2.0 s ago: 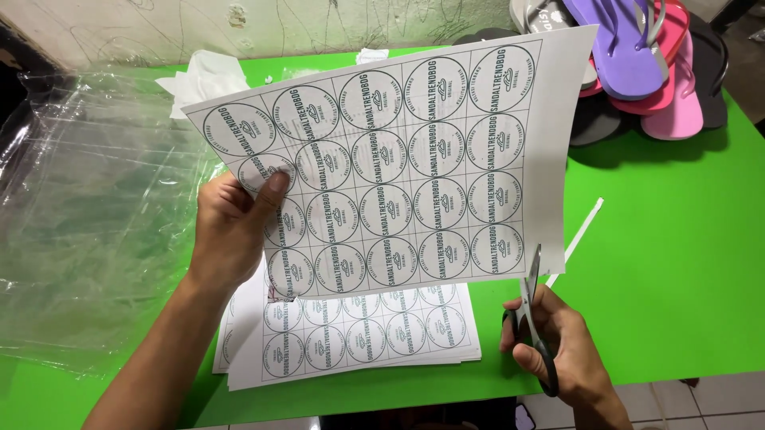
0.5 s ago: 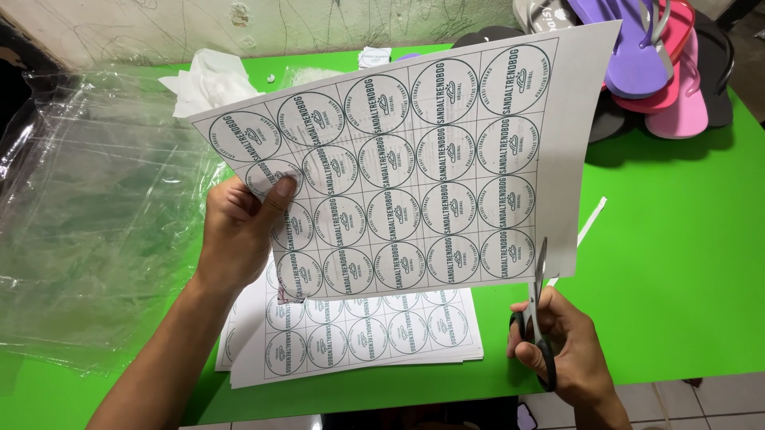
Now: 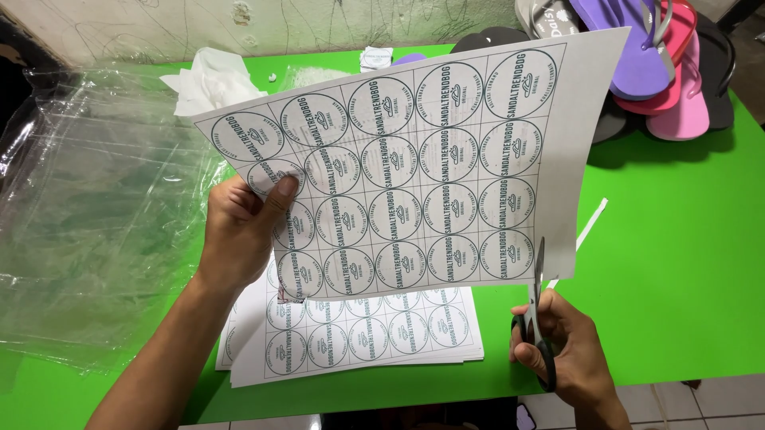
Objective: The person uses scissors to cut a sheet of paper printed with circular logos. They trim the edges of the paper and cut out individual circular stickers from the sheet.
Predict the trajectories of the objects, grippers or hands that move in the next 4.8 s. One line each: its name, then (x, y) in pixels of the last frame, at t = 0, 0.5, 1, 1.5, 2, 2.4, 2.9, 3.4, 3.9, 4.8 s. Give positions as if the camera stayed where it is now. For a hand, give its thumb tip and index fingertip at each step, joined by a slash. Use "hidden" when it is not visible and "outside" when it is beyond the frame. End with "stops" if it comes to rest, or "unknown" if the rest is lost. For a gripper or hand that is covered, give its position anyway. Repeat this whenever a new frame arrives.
paper sheet printed with circular logos: (400, 185) (400, 186) (400, 186) (401, 186) (424, 206) stops
left hand: (293, 182)/(301, 187) (292, 182)/(301, 178) (292, 183)/(302, 171) (293, 183)/(303, 180) (311, 194)/(316, 208) (314, 201)/(326, 189) (314, 201)/(324, 206) (315, 198)/(324, 200) (312, 201)/(327, 190) (333, 223)/(330, 224)
right hand: (513, 348)/(518, 320) (510, 347)/(524, 327) (507, 344)/(522, 324) (507, 342)/(525, 326) (525, 353)/(528, 336) (521, 343)/(529, 335) (516, 338)/(536, 329) (518, 337)/(538, 328) (516, 334)/(539, 328) (522, 339)/(535, 318)

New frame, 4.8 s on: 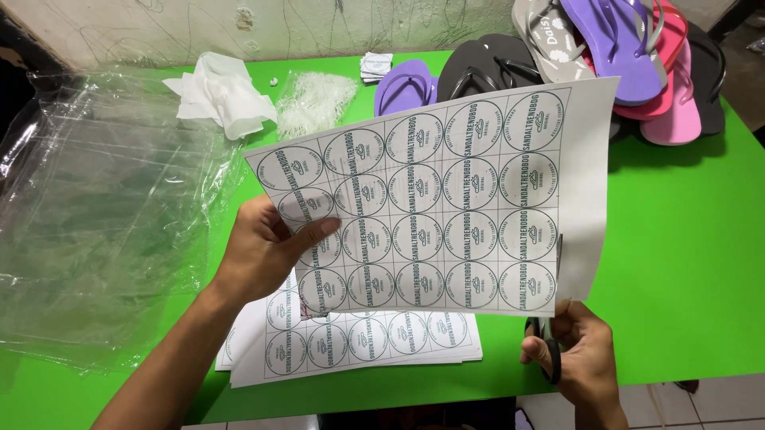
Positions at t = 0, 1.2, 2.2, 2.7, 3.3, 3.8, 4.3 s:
paper sheet printed with circular logos: (427, 213) (439, 240) (438, 238) (439, 240) (439, 241) (440, 254) (439, 251)
black-handled scissors: (547, 322) (570, 315) (569, 313) (571, 312) (574, 299) (577, 280) (576, 274)
left hand: (335, 224)/(332, 225) (343, 244)/(332, 254) (345, 242)/(296, 258) (344, 244)/(299, 261) (344, 244)/(343, 245) (347, 252)/(341, 261) (345, 251)/(348, 246)
right hand: (523, 342)/(536, 321) (520, 342)/(538, 314) (523, 338)/(542, 318) (523, 341)/(544, 328) (571, 310)/(568, 337) (550, 329)/(561, 333) (535, 343)/(535, 306)

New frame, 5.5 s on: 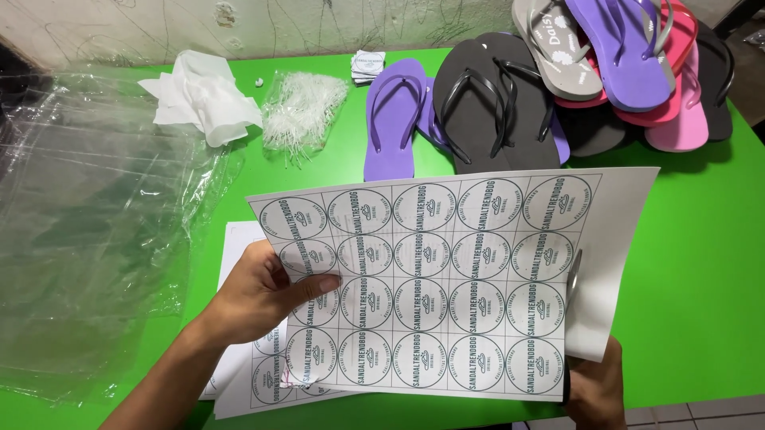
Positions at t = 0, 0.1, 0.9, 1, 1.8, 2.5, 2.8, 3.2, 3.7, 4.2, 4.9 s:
paper sheet printed with circular logos: (430, 279) (431, 280) (430, 280) (431, 281) (434, 293) (431, 295) (431, 295) (432, 294) (433, 295) (440, 309) (440, 310)
black-handled scissors: (571, 291) (572, 292) (571, 285) (572, 284) (576, 292) (573, 291) (573, 291) (577, 290) (577, 284) (593, 279) (595, 275)
left hand: (334, 281)/(339, 273) (334, 281)/(334, 281) (336, 284)/(347, 268) (338, 284)/(349, 268) (343, 293)/(358, 272) (341, 292)/(357, 276) (341, 293)/(357, 273) (340, 292)/(355, 274) (343, 295)/(358, 273) (350, 306)/(363, 296) (353, 309)/(358, 309)
right hand: (530, 368)/(534, 330) (531, 364)/(531, 327) (529, 356)/(529, 330) (531, 356)/(530, 335) (552, 369)/(577, 319) (559, 371)/(592, 324) (555, 367)/(585, 319) (554, 362)/(541, 333) (564, 371)/(589, 326) (563, 369)/(599, 307) (554, 350)/(569, 316)

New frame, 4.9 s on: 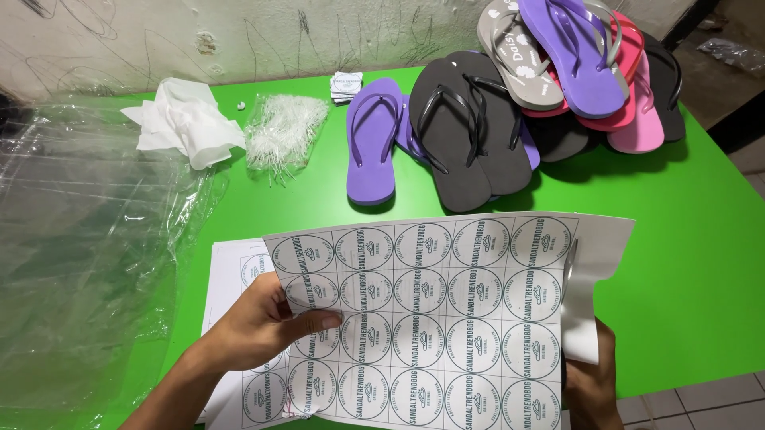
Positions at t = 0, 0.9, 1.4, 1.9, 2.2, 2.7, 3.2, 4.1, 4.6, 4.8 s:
paper sheet printed with circular logos: (422, 317) (420, 314) (425, 327) (424, 328) (424, 327) (424, 327) (422, 326) (383, 242) (397, 239) (420, 250)
black-handled scissors: (569, 275) (566, 267) (578, 272) (578, 270) (578, 268) (575, 268) (573, 269) (605, 304) (591, 314) (592, 315)
wide white paper strip: hidden hidden hidden hidden hidden hidden (588, 292) (538, 258) stops
left hand: (338, 321)/(344, 321) (336, 319)/(346, 315) (340, 326)/(350, 320) (342, 329)/(355, 317) (341, 328)/(352, 319) (341, 327)/(354, 316) (340, 327)/(353, 316) (312, 269)/(314, 251) (320, 271)/(279, 304) (332, 290)/(293, 320)
right hand: (537, 350)/(549, 316) (552, 359)/(587, 313) (541, 340)/(548, 308) (539, 344)/(544, 317) (539, 330)/(541, 315) (540, 336)/(547, 327) (544, 337)/(565, 308) (643, 309)/(534, 278) (587, 355)/(547, 302) (521, 330)/(525, 306)

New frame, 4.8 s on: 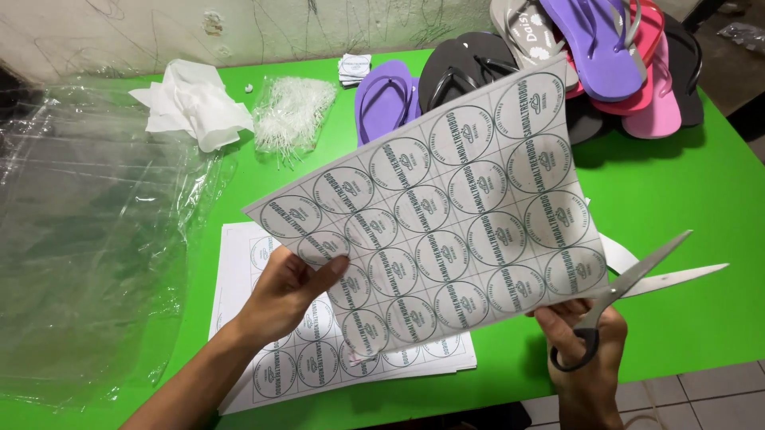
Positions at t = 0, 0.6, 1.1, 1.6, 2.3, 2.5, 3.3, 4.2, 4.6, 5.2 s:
paper sheet printed with circular logos: (434, 229) (484, 261) (409, 208) (370, 172) (362, 162) (368, 165) (373, 171) stops
black-handled scissors: (607, 296) (665, 248) (628, 260) (547, 282) (501, 332) (501, 326) (505, 323) stops
left hand: (346, 266)/(307, 295) (345, 328)/(401, 267) (339, 252)/(351, 238) (307, 231)/(309, 212) (302, 233)/(299, 219) (305, 238)/(303, 222) (310, 242)/(308, 226) stops
right hand: (534, 311)/(539, 288) (596, 273)/(597, 257) (584, 309)/(594, 247) (534, 316)/(528, 281) (500, 373)/(489, 334) (500, 366)/(486, 329) (508, 363)/(485, 323) (508, 363)/(488, 325) stops

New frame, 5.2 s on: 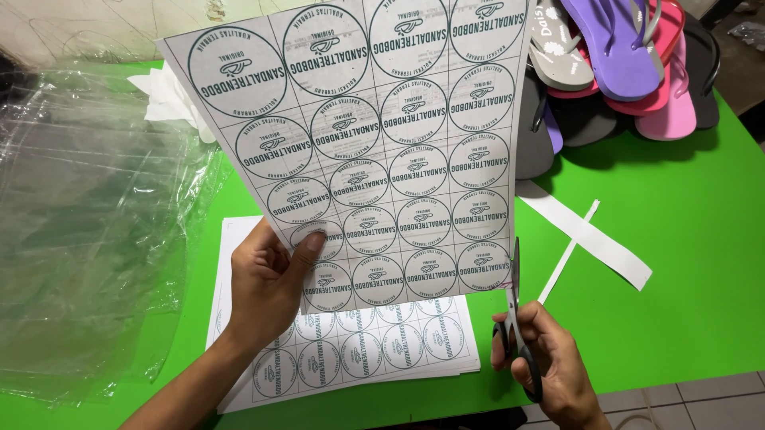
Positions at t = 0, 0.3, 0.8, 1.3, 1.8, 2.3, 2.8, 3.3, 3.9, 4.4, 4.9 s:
paper sheet printed with circular logos: (384, 166) (383, 166) (383, 166) (383, 166) (380, 165) (381, 164) (384, 167) (385, 171) (405, 185) stops
left hand: (318, 238)/(316, 217) (317, 238)/(315, 217) (318, 237)/(316, 219) (317, 239)/(317, 216) (314, 237)/(313, 215) (314, 238)/(313, 218) (317, 238)/(315, 219) (319, 241)/(317, 219) (324, 252)/(327, 224) (330, 252)/(332, 228) (329, 253)/(328, 243)
right hand: (515, 364)/(497, 328) (515, 365)/(497, 329) (512, 362)/(499, 331) (510, 362)/(499, 331) (508, 363)/(502, 332) (511, 364)/(504, 333) (511, 366)/(516, 346) (510, 366)/(510, 340) (515, 350)/(519, 332) (506, 341)/(518, 335) (522, 350)/(523, 333)

